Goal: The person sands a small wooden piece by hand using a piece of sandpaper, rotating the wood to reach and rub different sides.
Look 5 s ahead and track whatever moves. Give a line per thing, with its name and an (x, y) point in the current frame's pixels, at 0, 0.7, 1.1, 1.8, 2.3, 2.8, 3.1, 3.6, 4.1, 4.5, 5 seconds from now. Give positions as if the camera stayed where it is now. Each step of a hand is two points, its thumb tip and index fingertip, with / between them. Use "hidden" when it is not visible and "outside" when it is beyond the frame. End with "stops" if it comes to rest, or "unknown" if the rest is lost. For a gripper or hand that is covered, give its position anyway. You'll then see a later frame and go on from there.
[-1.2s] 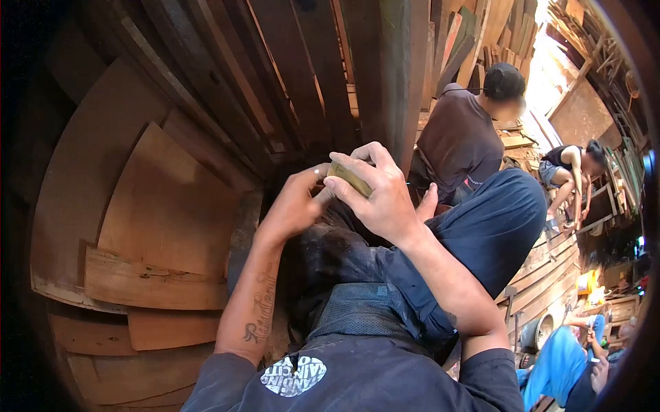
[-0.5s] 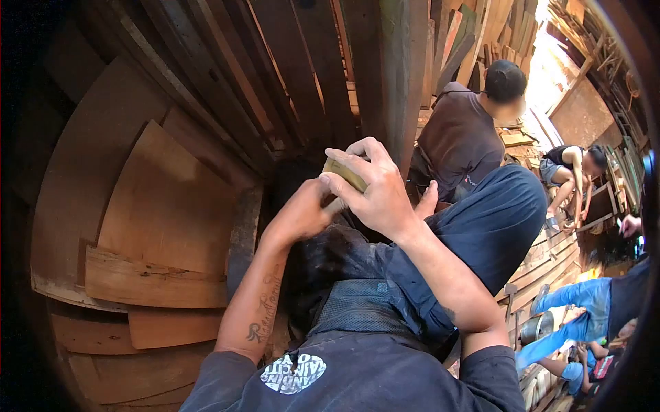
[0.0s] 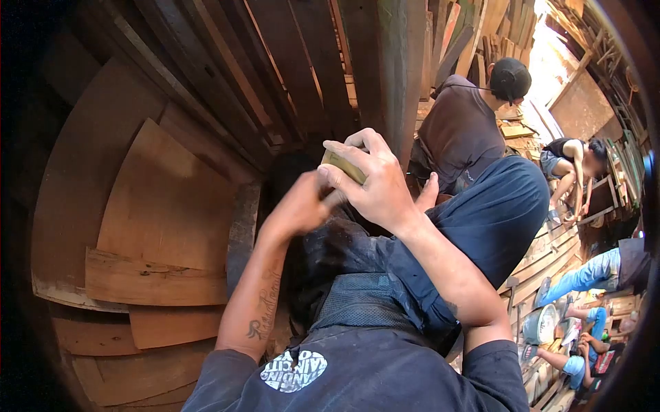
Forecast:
small olive-brown wooden piece: (344, 167) (346, 165) (359, 155) (349, 166) (340, 160) (340, 155) (340, 157) (337, 158) (338, 158) (341, 157) (342, 153)
folded piece of sandpaper: (333, 198) (321, 182) (328, 163) (326, 186) (339, 199) (333, 191) (331, 193) (326, 194) (316, 183) (329, 191) (330, 190)
left hand: (345, 192)/(344, 177) (339, 173)/(338, 163) (336, 173)/(338, 156) (337, 183)/(339, 172) (349, 191)/(349, 179) (341, 185)/(342, 176) (342, 182)/(343, 173) (337, 178)/(339, 172) (332, 176)/(334, 170) (340, 185)/(341, 177) (341, 180)/(341, 170)
right hand: (326, 170)/(331, 145) (329, 169)/(335, 144) (340, 156)/(346, 133) (328, 171)/(332, 146) (320, 163)/(325, 139) (321, 160)/(326, 136) (320, 160)/(325, 135) (319, 164)/(324, 138) (320, 162)/(324, 137) (323, 161)/(328, 138) (322, 157)/(330, 134)

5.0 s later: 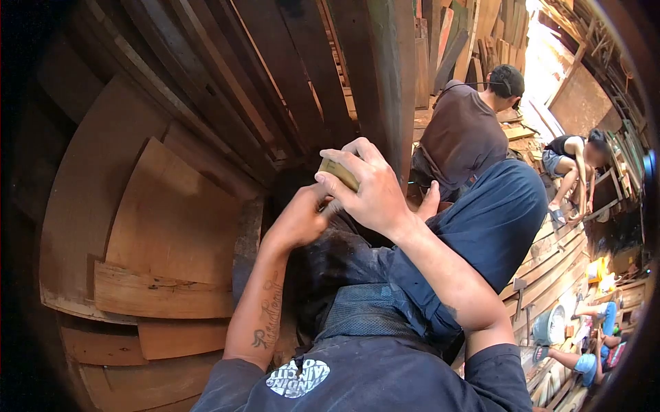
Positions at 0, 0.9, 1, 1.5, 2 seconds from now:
folded piece of sandpaper: (331, 208) (320, 204) stops
left hand: (341, 198)/(341, 189) (332, 188)/(335, 179) (329, 187)/(333, 180) (331, 189)/(332, 180) (325, 185)/(327, 175)

